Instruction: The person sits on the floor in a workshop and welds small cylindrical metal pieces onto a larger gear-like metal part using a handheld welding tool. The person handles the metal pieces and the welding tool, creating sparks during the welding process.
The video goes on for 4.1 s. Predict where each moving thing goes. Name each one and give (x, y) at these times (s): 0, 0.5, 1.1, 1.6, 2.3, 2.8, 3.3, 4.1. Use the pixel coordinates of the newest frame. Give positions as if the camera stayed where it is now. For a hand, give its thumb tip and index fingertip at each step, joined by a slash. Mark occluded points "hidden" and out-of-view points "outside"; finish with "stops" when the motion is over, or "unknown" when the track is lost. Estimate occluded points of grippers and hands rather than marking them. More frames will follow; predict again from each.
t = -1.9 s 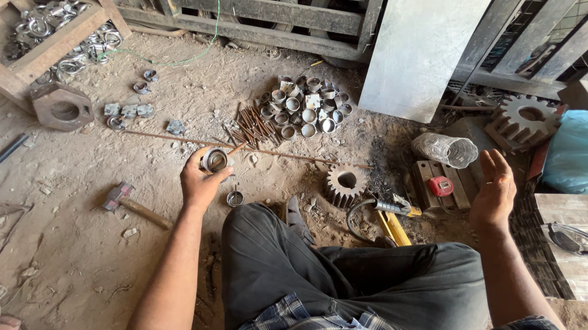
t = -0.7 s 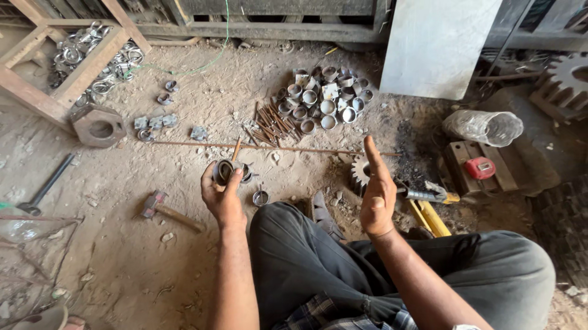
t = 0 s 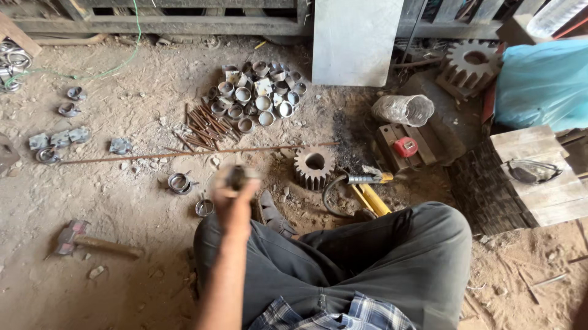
metal ring with pin: (238, 178) (227, 176) (165, 187) (289, 216) (292, 216) (292, 215) (284, 215) (301, 167)
left hand: (256, 179)/(240, 167) (246, 181)/(221, 164) (188, 188)/(160, 177) (302, 224)/(290, 200) (303, 228)/(290, 202) (303, 228)/(288, 200) (290, 213)/(278, 197) (294, 170)/(302, 156)
right hand: (528, 168)/(516, 149) (473, 173)/(464, 149) (316, 209)/(303, 151) (320, 204)/(322, 184) (315, 214)/(313, 211) (316, 214)/(315, 216) (309, 211)/(305, 212) (346, 169)/(345, 163)

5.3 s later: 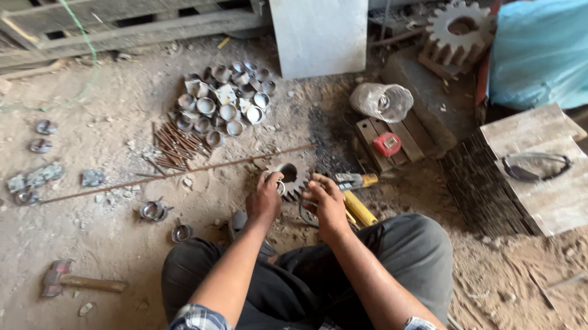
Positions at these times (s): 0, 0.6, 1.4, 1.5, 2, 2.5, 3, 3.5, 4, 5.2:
metal ring with pin: (276, 186) (274, 195) (295, 214) (296, 210) (283, 171) (286, 164) (285, 175) (278, 229) (266, 241) (272, 239)
left hand: (267, 189)/(277, 173) (275, 197)/(278, 180) (214, 244)/(205, 228) (215, 242)/(209, 232) (224, 242)/(220, 247) (225, 243)/(222, 245) (228, 243)/(225, 246) (250, 235)/(250, 218) (253, 245)/(256, 228) (262, 259)/(259, 228)
right hand: (313, 184)/(311, 177) (279, 226)/(291, 184) (283, 231)/(292, 198) (284, 220)/(299, 192) (275, 179)/(289, 154) (280, 166)/(288, 149) (274, 181)/(289, 160) (267, 249)/(273, 213) (290, 238)/(289, 222) (299, 234)/(295, 235)

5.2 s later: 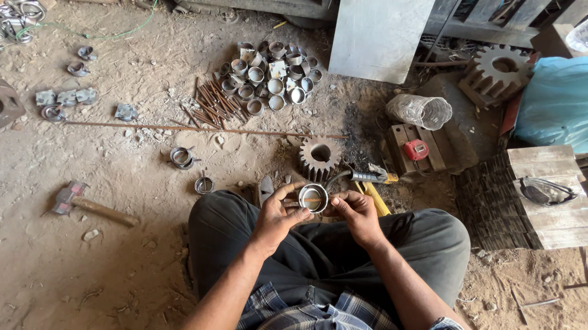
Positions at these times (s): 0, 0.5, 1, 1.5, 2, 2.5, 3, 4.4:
metal ring with pin: (313, 198) (310, 195) (310, 196) (311, 198) (308, 195) (309, 196) (315, 203) (315, 158)
left hand: (308, 210)/(306, 185) (304, 206)/(301, 183) (305, 208)/(302, 184) (305, 208)/(303, 182) (304, 206)/(302, 182) (303, 208)/(301, 183) (277, 203)/(267, 177) (257, 201)/(252, 199)
right hand: (336, 201)/(330, 201) (345, 194)/(330, 191) (330, 202)/(325, 199) (328, 201)/(325, 200) (327, 203)/(324, 198) (326, 204)/(324, 192) (326, 203)/(326, 201) (375, 164)/(370, 173)

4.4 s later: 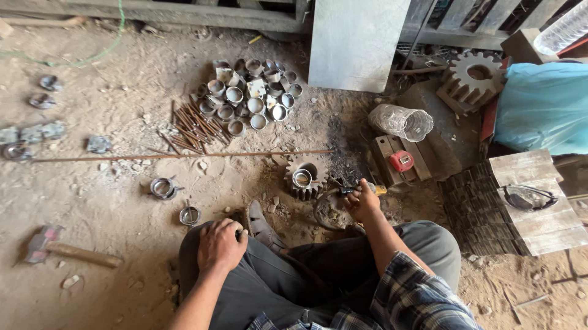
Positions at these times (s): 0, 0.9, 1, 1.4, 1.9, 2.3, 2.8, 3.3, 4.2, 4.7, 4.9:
yellow and black welding electrode holder: (366, 190) (348, 185) (350, 184) (347, 188) (342, 190) stops
left hand: (246, 230)/(240, 228) (243, 234)/(238, 231) (243, 236)/(238, 233) (292, 227)/(288, 205) (284, 211)/(297, 181) stops
right hand: (363, 177)/(359, 186) (343, 196)/(339, 196) (343, 198)/(343, 192) (340, 195)/(339, 193) (326, 203)/(340, 190) (322, 203)/(335, 191) stops

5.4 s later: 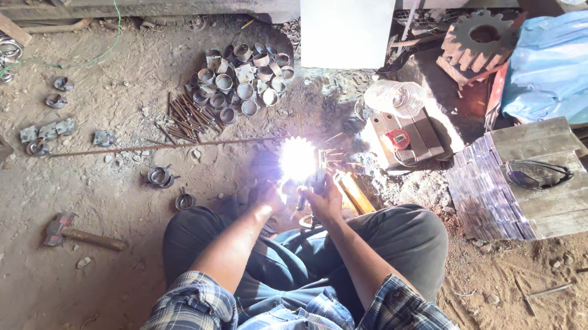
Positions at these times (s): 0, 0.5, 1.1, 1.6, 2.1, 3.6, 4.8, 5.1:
yellow and black welding electrode holder: (320, 172) (326, 172) (319, 173) (320, 173) (321, 172) (333, 166) (341, 165) (340, 164)
left hand: (281, 195)/(286, 176) (276, 199)/(286, 172) (279, 217)/(276, 208) (279, 219)/(277, 211) (280, 220)/(277, 211) (278, 182)/(279, 174) (273, 158)/(275, 155) (260, 166)/(276, 165)
right hand: (302, 190)/(311, 175) (308, 184)/(320, 174) (301, 193)/(313, 177) (304, 189)/(317, 176) (303, 188)/(318, 175) (315, 175)/(330, 170) (324, 170)/(333, 167) (324, 170)/(334, 168)

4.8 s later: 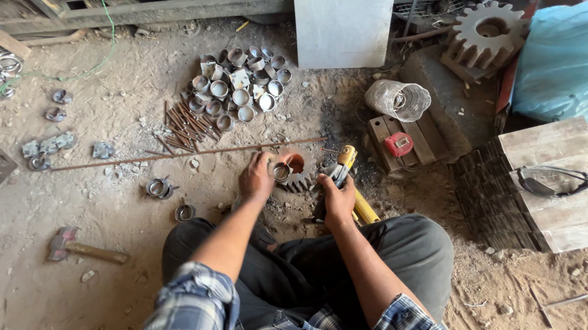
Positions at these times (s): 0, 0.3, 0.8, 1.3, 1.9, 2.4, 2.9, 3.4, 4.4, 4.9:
yellow and black welding electrode holder: (340, 171) (339, 170) (338, 164) (334, 165) (319, 178) (314, 184) (316, 180) (314, 183) (323, 173) (326, 177)
left hand: (270, 163)/(272, 160) (257, 173)/(274, 170) (282, 181)/(287, 182) (273, 177)/(278, 181) (265, 195)/(280, 177) (274, 195)/(285, 175) (269, 203)/(281, 179) (282, 202)/(282, 183) (296, 224)/(285, 231) outside
right hand: (322, 177)/(331, 172) (322, 177)/(333, 173) (316, 177)/(342, 165) (312, 179)/(340, 166) (301, 195)/(319, 183) (298, 200)/(310, 186) (300, 198)/(320, 183) (298, 200)/(310, 186) (306, 188)/(321, 176) (309, 190)/(323, 176)

